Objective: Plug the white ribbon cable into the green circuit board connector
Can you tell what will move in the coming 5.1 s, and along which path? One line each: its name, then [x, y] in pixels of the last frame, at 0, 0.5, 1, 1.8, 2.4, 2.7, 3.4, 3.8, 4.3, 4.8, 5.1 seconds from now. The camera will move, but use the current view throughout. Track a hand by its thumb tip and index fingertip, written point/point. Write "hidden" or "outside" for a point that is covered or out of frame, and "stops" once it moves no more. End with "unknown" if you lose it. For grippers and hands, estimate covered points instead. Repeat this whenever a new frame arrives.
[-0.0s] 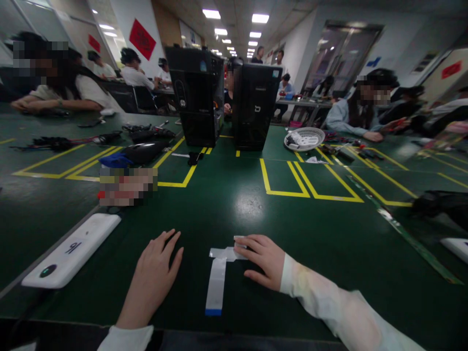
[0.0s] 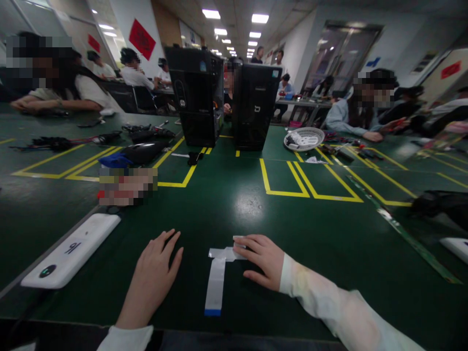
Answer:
white ribbon cable with blue tip: [219, 270] [218, 269] [218, 269] [218, 269] [218, 269] [218, 269] [218, 269] [218, 269] [218, 269] [222, 268] [239, 254]
long green circuit board: [377, 207] [377, 207] [382, 209] [354, 211] [313, 222] [291, 224] [254, 223] [251, 221] [244, 222] stops
left hand: [182, 250]/[178, 233] [181, 250]/[177, 233] [182, 250]/[177, 233] [183, 250]/[178, 233] [182, 249]/[178, 233] [182, 249]/[178, 233] [182, 249]/[178, 232] [181, 250]/[178, 233] [182, 249]/[178, 233] [219, 272]/[226, 253] [235, 276]/[244, 256]
right hand: [244, 276]/[233, 250] [301, 212]/[303, 199] [375, 221]/[394, 222] [354, 233]/[362, 225] [337, 259]/[332, 234] [321, 259]/[312, 235] [283, 254]/[273, 229] [287, 237]/[277, 222] [276, 242]/[269, 226] stops

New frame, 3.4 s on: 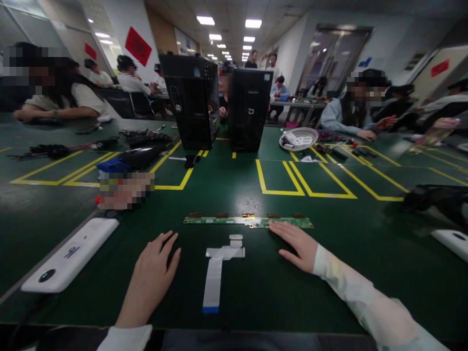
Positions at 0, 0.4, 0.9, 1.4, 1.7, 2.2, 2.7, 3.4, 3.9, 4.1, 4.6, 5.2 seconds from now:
white ribbon cable with blue tip: [216, 269] [216, 269] [216, 269] [220, 267] [236, 253] [258, 253] [255, 248] stops
long green circuit board: [248, 221] [246, 220] [239, 221] stops
left hand: [179, 250]/[176, 234] [179, 251]/[176, 235] [180, 250]/[176, 234] [216, 271]/[223, 252] [232, 274]/[241, 255] [262, 271]/[263, 249] [274, 269]/[268, 242] [274, 269]/[267, 240] [273, 268]/[268, 240] [272, 267]/[269, 240] [272, 271]/[268, 240] [269, 260]/[267, 237]
right hand: [279, 252]/[269, 228] [283, 235]/[273, 221] [273, 240]/[265, 225] [271, 241]/[262, 226] [270, 241]/[262, 227] [276, 236]/[264, 225] [277, 236]/[266, 227] [276, 238]/[266, 227] [277, 240]/[266, 228] [277, 239]/[266, 228] [277, 243]/[265, 228] [278, 238]/[266, 228]

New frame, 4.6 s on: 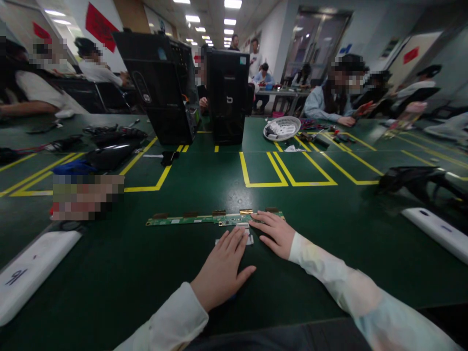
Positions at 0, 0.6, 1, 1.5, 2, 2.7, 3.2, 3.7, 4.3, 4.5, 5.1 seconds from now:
white ribbon cable with blue tip: [235, 243] [239, 243] [228, 257] [228, 257] [229, 257] [298, 250] [331, 219] [337, 206] [343, 193] [343, 196] [306, 194]
long green circuit board: [218, 218] [216, 219] [217, 220] [216, 220] [216, 220] [289, 216] [341, 206] [350, 197] [359, 188] stops
left hand: [254, 267]/[250, 235] [250, 257]/[249, 233] [208, 255]/[209, 236] [194, 260]/[194, 240] stops
right hand: [260, 237]/[248, 223] [261, 232]/[249, 223] [260, 233]/[249, 223] [260, 233]/[250, 223] [245, 248]/[236, 232] [319, 250]/[307, 233] [353, 231]/[344, 224] unknown

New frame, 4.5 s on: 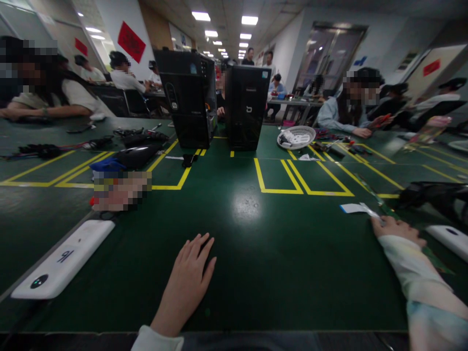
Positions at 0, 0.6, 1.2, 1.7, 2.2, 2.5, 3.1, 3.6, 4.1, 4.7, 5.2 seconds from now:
white ribbon cable with blue tip: [360, 208] [321, 203] [241, 238] [228, 271] stops
long green circuit board: [379, 202] [379, 202] [379, 202] [379, 202] [379, 202] [377, 200] [362, 204] [350, 216] [331, 215] [278, 209] [242, 205]
right hand: [371, 214]/[382, 218] [335, 209]/[335, 204] [259, 234]/[251, 221] [250, 262]/[238, 245] [335, 202]/[345, 197] [372, 209]/[384, 211] [364, 221]/[369, 216] [370, 238]/[369, 228] [356, 239]/[353, 226] [305, 227]/[297, 215] [265, 222]/[262, 209]

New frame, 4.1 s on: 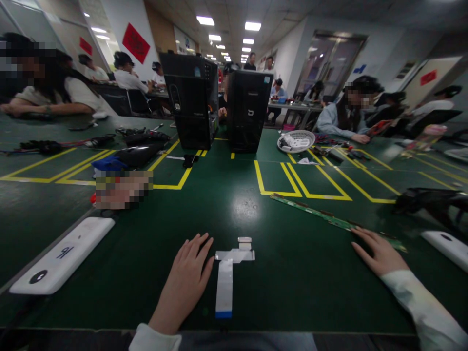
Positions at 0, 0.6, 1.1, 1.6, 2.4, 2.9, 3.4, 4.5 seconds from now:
white ribbon cable with blue tip: [226, 272] [226, 272] [226, 272] [226, 272] [244, 256] [245, 251] stops
long green circuit board: [329, 218] [277, 212] [241, 206] [237, 205] stops
left hand: [212, 258]/[213, 239] [213, 258]/[213, 239] [213, 258]/[213, 239] [213, 260]/[214, 239] [263, 256]/[266, 238] [263, 252]/[263, 230] [263, 249]/[262, 227] [263, 245]/[262, 227]
right hand: [353, 243]/[350, 230] [303, 230]/[296, 217] [264, 224]/[261, 211] [276, 216]/[269, 204] [266, 232]/[259, 218] stops

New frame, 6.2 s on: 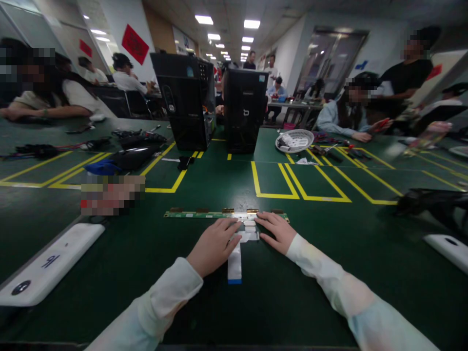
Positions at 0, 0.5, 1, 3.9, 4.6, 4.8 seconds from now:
white ribbon cable with blue tip: [236, 250] [235, 250] [235, 250] [357, 214] [334, 202] [309, 194]
long green circuit board: [227, 215] [227, 216] [226, 215] [370, 204] stops
left hand: [241, 237]/[243, 224] [184, 269]/[188, 248] [191, 261]/[191, 240] stops
right hand: [261, 234]/[254, 220] [261, 235]/[253, 220] [260, 234]/[251, 222] [370, 222]/[378, 225] [347, 210]/[351, 210] [321, 202]/[322, 200]

